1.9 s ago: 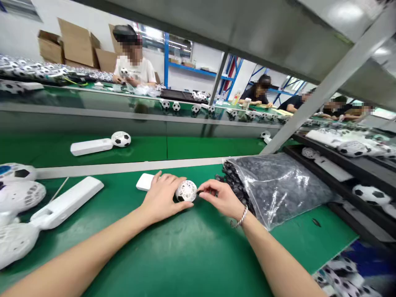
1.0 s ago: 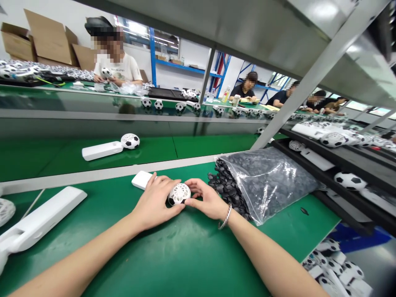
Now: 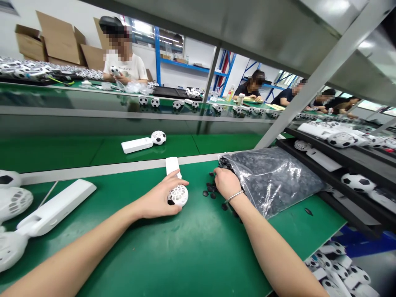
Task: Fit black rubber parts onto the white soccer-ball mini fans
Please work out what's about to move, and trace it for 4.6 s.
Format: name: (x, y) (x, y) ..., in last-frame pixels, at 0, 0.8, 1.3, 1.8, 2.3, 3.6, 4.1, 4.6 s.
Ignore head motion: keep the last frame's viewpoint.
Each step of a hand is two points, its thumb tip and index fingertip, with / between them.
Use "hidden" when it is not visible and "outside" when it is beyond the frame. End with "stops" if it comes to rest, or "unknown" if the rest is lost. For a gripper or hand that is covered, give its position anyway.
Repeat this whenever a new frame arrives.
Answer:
white soccer-ball mini fan: (176, 188) (176, 187) (180, 190) (179, 184) (180, 188) (164, 135) (142, 140) (142, 140)
left hand: (177, 206)/(188, 185) (181, 204)/(190, 187) (189, 209)/(191, 192) (181, 205)/(182, 183) (178, 206)/(182, 184) (168, 147)/(160, 137) unknown
right hand: (218, 175)/(213, 173) (184, 201)/(189, 198) (202, 177)/(202, 176) (214, 173)/(208, 169) (186, 196)/(185, 197) (192, 188)/(195, 183) (203, 183)/(206, 179) (211, 188)/(216, 181)

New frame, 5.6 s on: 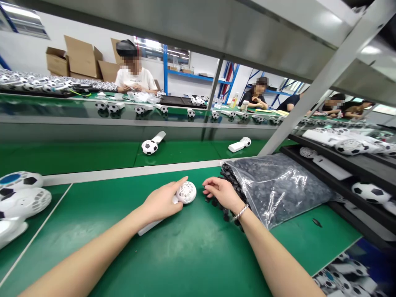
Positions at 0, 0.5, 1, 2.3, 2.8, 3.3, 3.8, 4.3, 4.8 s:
small black rubber part: hidden (196, 191) (194, 194) (178, 201) (179, 199) (177, 198) (176, 198) (176, 198) hidden
small black rubber part: hidden hidden hidden hidden (203, 186) (193, 194) (187, 198) (187, 198) (182, 203)
left hand: (180, 202)/(189, 178) (178, 201)/(186, 177) (178, 201)/(187, 177) (171, 196)/(188, 181) (170, 195)/(189, 180) (172, 198)/(189, 182) (191, 204)/(189, 183) (190, 201)/(190, 185) (189, 211)/(190, 185)
right hand: (206, 186)/(203, 186) (197, 193)/(197, 190) (197, 194)/(194, 192) (210, 185)/(211, 183) (204, 186)/(202, 185) (197, 195)/(193, 193) (191, 198)/(188, 187) (188, 200)/(188, 186) (206, 191)/(206, 187)

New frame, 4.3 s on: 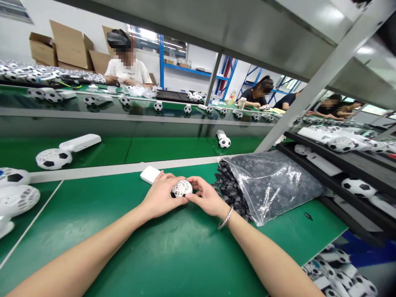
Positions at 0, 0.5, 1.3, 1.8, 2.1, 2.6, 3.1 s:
white soccer-ball mini fan: (177, 188) (177, 188) (179, 187) (178, 187) (179, 186) (180, 187) (185, 185)
small black rubber part: (184, 195) (179, 200) (172, 199) (172, 199) (172, 198) (174, 199) hidden
small black rubber part: hidden hidden (192, 190) (186, 198) (184, 198) (185, 198) (169, 194)
left hand: (187, 198)/(187, 181) (187, 207)/(188, 182) (182, 205)/(189, 183) (181, 204)/(189, 182) (185, 202)/(190, 183) (187, 204)/(189, 184) (174, 201)/(185, 183)
right hand: (186, 197)/(185, 183) (203, 187)/(203, 184) (197, 191)/(193, 190) (189, 198)/(186, 198) (185, 198)/(187, 196) (191, 190)/(195, 188) (213, 186)/(212, 187)

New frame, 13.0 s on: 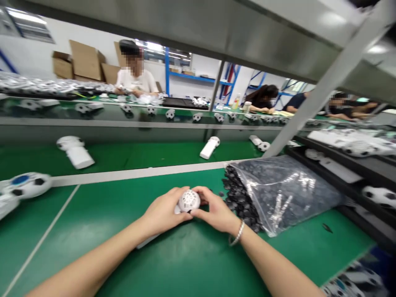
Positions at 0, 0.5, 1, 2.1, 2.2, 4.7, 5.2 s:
small black rubber part: (189, 212) (191, 211) (190, 210) (181, 209) (179, 208) hidden hidden
left hand: (192, 214)/(192, 188) (191, 215)/(191, 188) (191, 214)/(191, 188) (175, 205)/(190, 191) (174, 203)/(192, 191) unknown
right hand: (194, 214)/(192, 193) (195, 213)/(192, 193) (193, 210)/(192, 192) (224, 194)/(224, 191) (223, 194)/(223, 192) unknown

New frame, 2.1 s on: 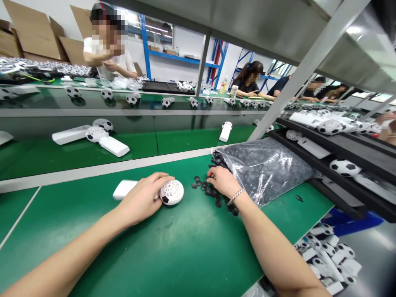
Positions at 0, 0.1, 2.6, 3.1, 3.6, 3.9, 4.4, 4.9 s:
white soccer-ball mini fan: (165, 192) (165, 192) hidden hidden (167, 185) (169, 188) stops
small black rubber part: hidden hidden hidden hidden hidden hidden (182, 192) (173, 202)

